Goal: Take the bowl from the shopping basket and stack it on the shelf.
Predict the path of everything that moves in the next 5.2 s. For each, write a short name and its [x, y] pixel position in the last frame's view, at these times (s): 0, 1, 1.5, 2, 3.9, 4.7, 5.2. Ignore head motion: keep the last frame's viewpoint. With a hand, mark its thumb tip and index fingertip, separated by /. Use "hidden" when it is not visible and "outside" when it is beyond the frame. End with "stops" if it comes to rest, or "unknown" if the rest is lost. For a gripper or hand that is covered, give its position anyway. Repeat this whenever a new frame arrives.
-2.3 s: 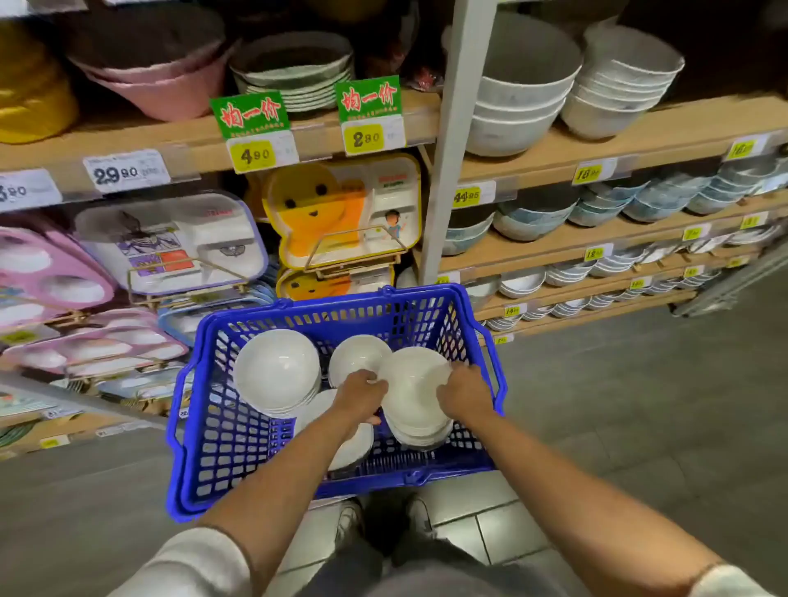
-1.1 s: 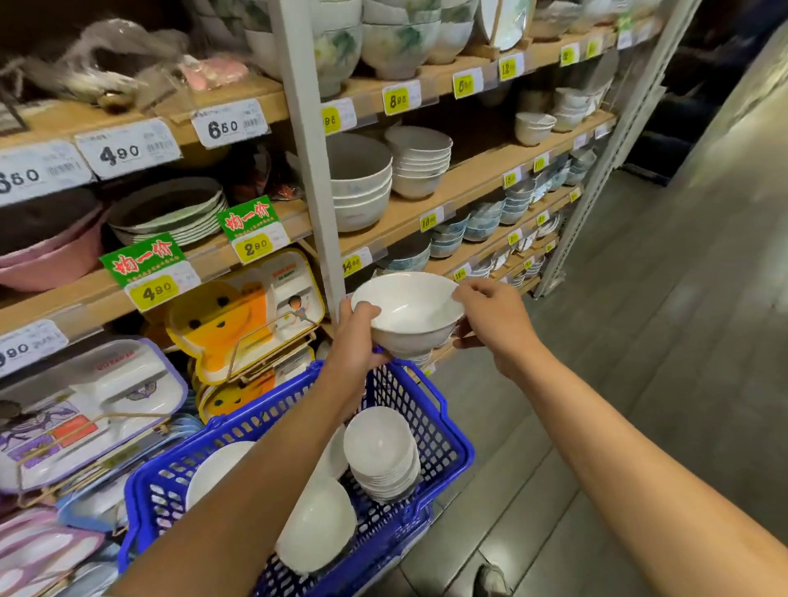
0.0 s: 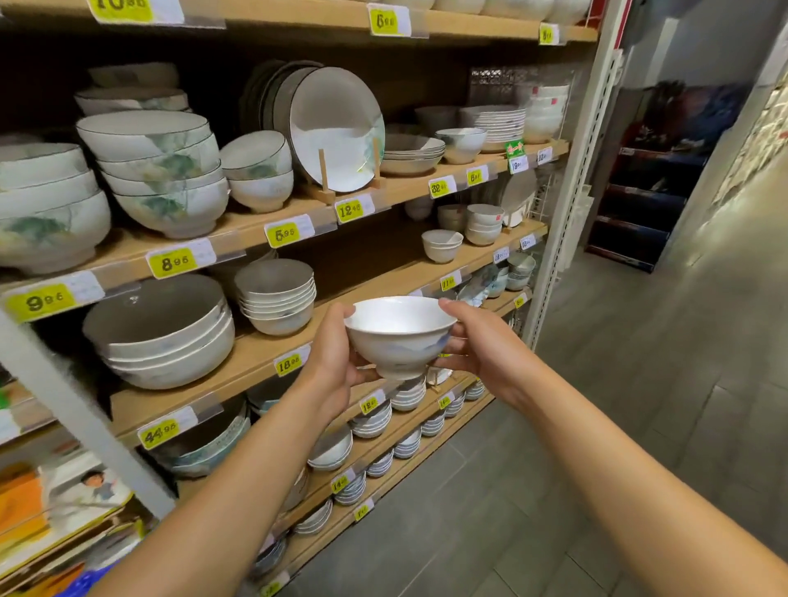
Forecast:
white bowl with blue pattern: [399, 335] [395, 250] [377, 255] [363, 255] [317, 240] [324, 238] [328, 237]
left hand: [353, 310]/[372, 312] [380, 256]/[378, 255] [358, 265]/[359, 264] [348, 259]/[332, 261] [301, 240]/[299, 242] [355, 272]/[351, 270] [357, 390]/[353, 382]
right hand: [439, 301]/[419, 309] [403, 242]/[397, 247] [382, 249]/[388, 249] [374, 246]/[373, 243] [323, 235]/[316, 235] [377, 262]/[371, 263] [397, 342]/[387, 345]

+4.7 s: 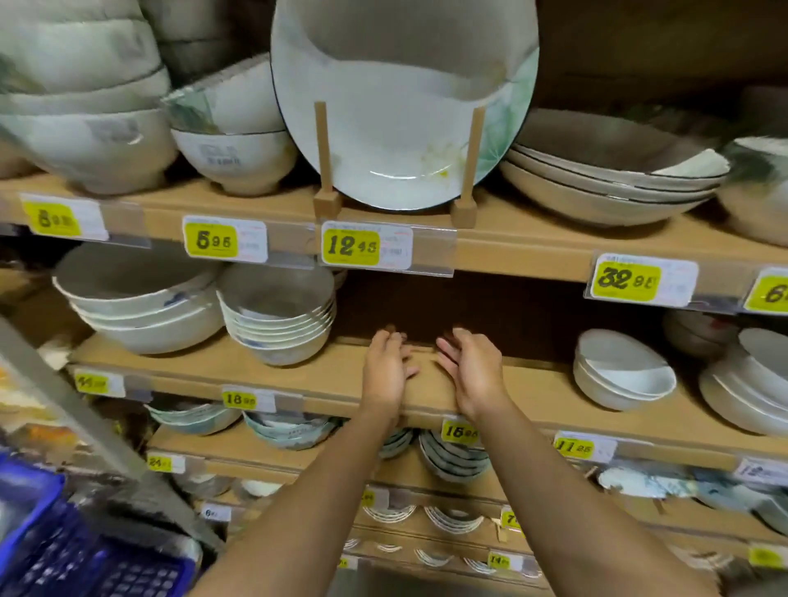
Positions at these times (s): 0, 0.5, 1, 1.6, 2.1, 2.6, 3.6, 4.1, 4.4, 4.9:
white bowl with blue pattern: hidden outside outside outside outside outside [287, 588] [421, 384] [434, 305] [437, 229]
left hand: [396, 335]/[401, 327] outside/[23, 596] outside outside outside outside [261, 516]/[287, 511] [388, 352]/[411, 352] [401, 291]/[412, 294] [411, 217]/[413, 217]
right hand: [455, 336]/[450, 330] [259, 542]/[246, 528] outside outside outside outside [368, 584]/[346, 578] [466, 378]/[456, 373] [468, 303]/[462, 306] [467, 224]/[465, 225]

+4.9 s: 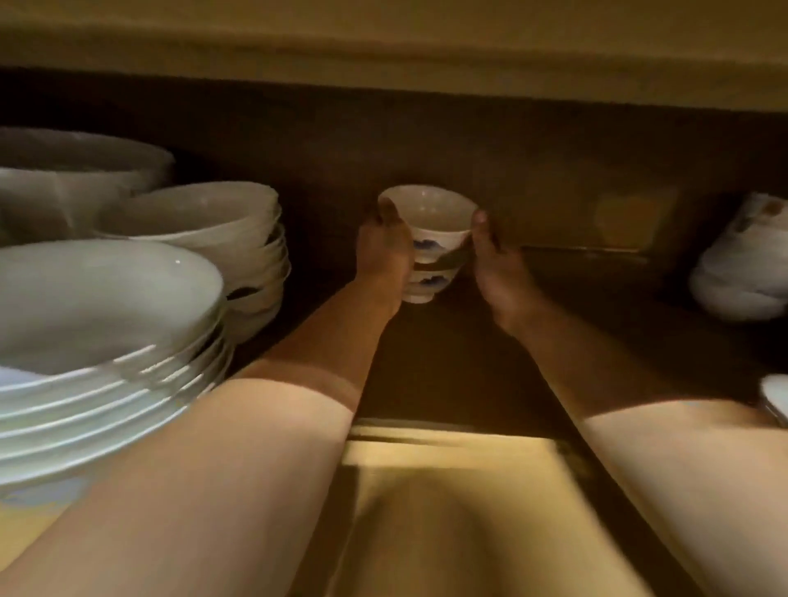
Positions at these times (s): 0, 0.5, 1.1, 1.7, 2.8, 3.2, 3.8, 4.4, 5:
white bowl with blue pattern: [428, 223] [424, 239] [423, 255] [424, 245] stops
left hand: [385, 202]/[388, 210] [379, 228]/[380, 234] [376, 239]/[382, 250] [386, 264]/[389, 288] unknown
right hand: [480, 210]/[471, 222] [463, 227]/[450, 237] [459, 240]/[443, 247] [476, 254]/[474, 255] unknown

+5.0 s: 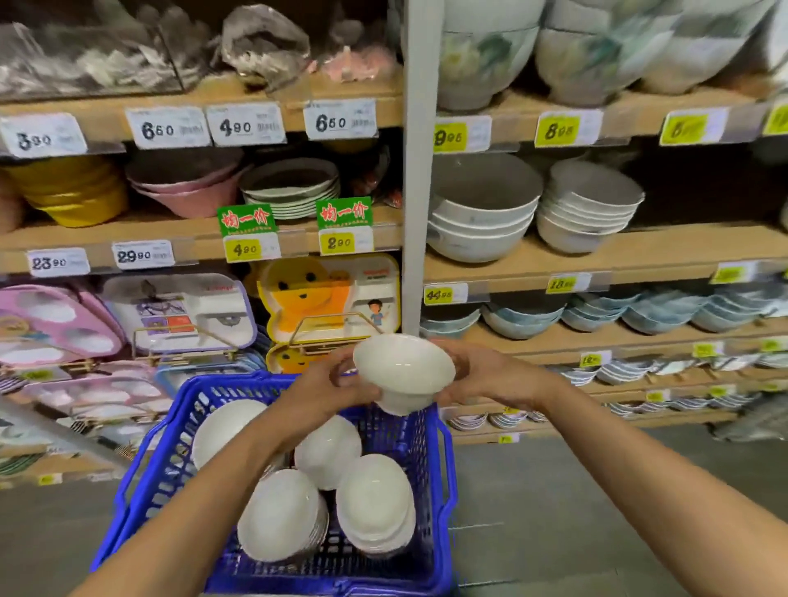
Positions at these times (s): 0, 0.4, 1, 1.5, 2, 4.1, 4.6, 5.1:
white bowl with blue pattern: [404, 372] [618, 299] outside [736, 223] [676, 176] hidden hidden hidden
left hand: [382, 395]/[378, 346] [613, 284]/[606, 284] outside [710, 199]/[706, 212] [677, 149]/[676, 151] unknown
right hand: [432, 403]/[407, 351] [697, 275]/[634, 283] outside outside/[782, 208] [721, 152]/[699, 161] unknown

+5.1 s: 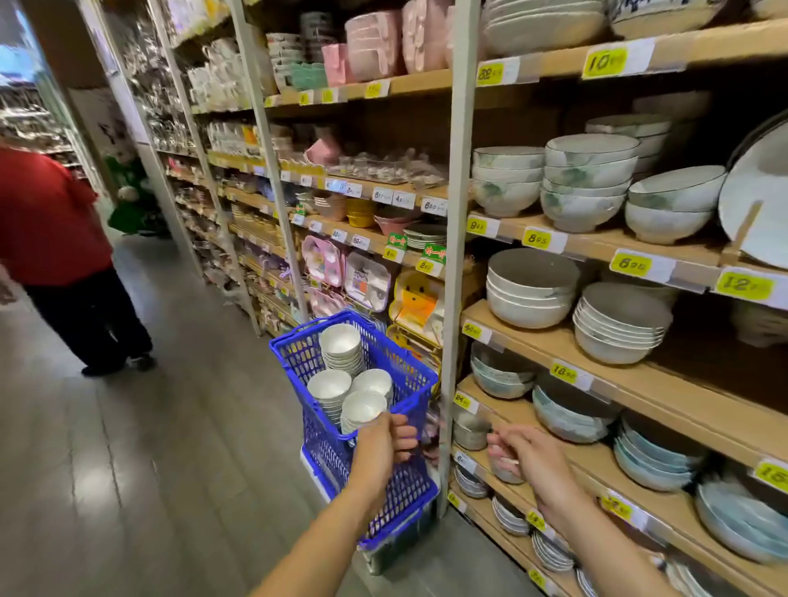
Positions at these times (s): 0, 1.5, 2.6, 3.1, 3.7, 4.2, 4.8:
white bowl with blue pattern: [363, 407] [363, 408] [373, 375] [417, 342] [551, 464] [729, 494] outside
left hand: [387, 417]/[409, 426] [341, 404]/[352, 391] [351, 374]/[375, 359] [406, 333]/[425, 337] [522, 401]/[569, 449] [705, 432]/[739, 479] [785, 393]/outside
right hand: [503, 435]/[491, 433] [378, 406]/[385, 404] [397, 375]/[393, 385] [444, 329]/[439, 338] [605, 483]/[603, 480] [778, 491]/[767, 503] outside

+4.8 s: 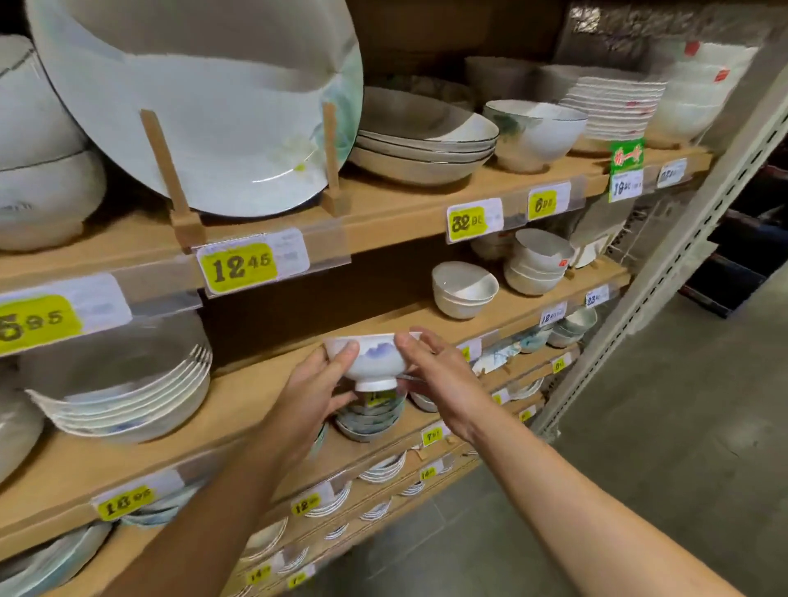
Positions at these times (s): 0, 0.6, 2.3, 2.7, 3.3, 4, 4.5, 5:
white bowl with blue pattern: [373, 359] [296, 231] hidden hidden hidden hidden hidden hidden
left hand: [357, 347]/[364, 342] [278, 222]/[269, 212] unknown
right hand: [395, 336]/[402, 332] [305, 220]/[302, 209] unknown

